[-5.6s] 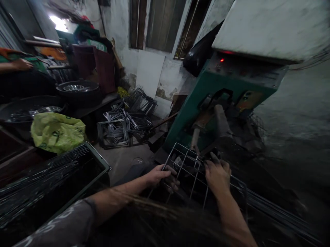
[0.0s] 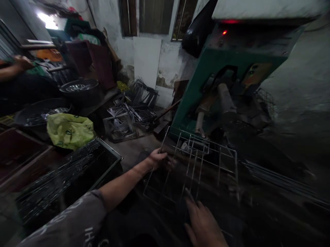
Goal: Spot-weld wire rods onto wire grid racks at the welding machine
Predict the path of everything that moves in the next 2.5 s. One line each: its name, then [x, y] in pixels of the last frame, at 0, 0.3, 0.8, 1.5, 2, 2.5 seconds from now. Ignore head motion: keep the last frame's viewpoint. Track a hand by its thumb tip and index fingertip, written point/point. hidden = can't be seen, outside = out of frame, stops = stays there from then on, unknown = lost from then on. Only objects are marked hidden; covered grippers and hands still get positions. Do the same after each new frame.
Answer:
wire grid rack: [193, 169] [197, 170] [201, 165] [203, 156] [204, 157] [196, 135]
straight wire rod: [188, 172] [189, 173] [191, 165] [196, 156] [197, 156] [199, 138]
left hand: [169, 153]/[170, 153] [170, 153]/[172, 153] [173, 146]/[175, 146] [177, 140]/[179, 140] [178, 139]/[180, 139] [172, 127]/[173, 126]
right hand: [192, 221]/[183, 198] [195, 222]/[183, 198] [199, 209]/[188, 187] [204, 196]/[195, 177] [204, 197]/[196, 178] [211, 163]/[207, 151]

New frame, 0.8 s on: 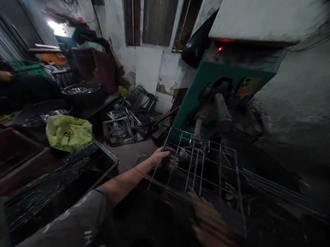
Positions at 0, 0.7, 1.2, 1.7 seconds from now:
wire grid rack: [199, 172] [200, 162] [201, 163] [194, 142]
straight wire rod: [189, 172] [194, 162] [195, 162] [198, 145]
left hand: [171, 152]/[174, 151] [176, 146]/[178, 145] [177, 145]/[178, 145] [171, 133]/[172, 131]
right hand: [196, 217]/[186, 193] [202, 203]/[193, 184] [202, 205]/[194, 184] [209, 170]/[205, 157]

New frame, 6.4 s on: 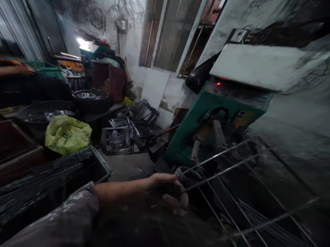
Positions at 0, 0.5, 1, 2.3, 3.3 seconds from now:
wire grid rack: [247, 192] [281, 205] [190, 179] [187, 171] [186, 167]
left hand: [176, 175]/[182, 208] [202, 205]/[195, 206] [170, 189]/[164, 189] [172, 173]/[162, 174] [175, 168]/[167, 172]

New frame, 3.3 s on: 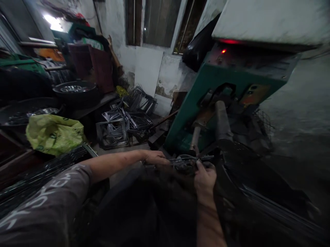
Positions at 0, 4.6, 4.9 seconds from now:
wire grid rack: [183, 161] [215, 179] [211, 174]
left hand: [171, 164]/[162, 169] [185, 178]/[179, 182] [183, 174]/[177, 178]

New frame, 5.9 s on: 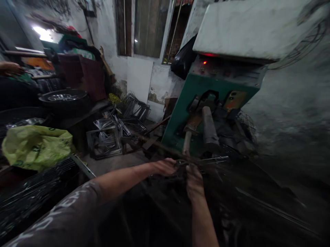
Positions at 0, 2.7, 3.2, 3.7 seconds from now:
wire grid rack: [200, 161] [197, 201] [201, 194] [206, 189]
left hand: [178, 168]/[175, 173] [173, 180]/[169, 184] [179, 165]/[176, 169] [181, 161]/[179, 164]
right hand: [187, 165]/[184, 165] [178, 216]/[179, 214] [180, 215]/[182, 215] [182, 217]/[184, 215]

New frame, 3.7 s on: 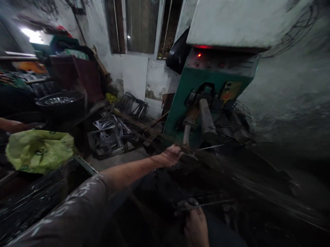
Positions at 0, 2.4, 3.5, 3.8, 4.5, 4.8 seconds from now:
rectangular wire frame with crossbar: hidden outside [179, 239] [179, 243] [174, 235] [177, 241]
left hand: [182, 153]/[180, 156] [166, 157]/[149, 165] [146, 162]/[142, 172] [144, 166]/[140, 176] [147, 163]/[142, 173] [146, 162]/[142, 172]
right hand: [185, 203]/[188, 202] outside [176, 222]/[225, 223] [178, 224]/[220, 219] [177, 211]/[207, 204] [178, 215]/[188, 209]

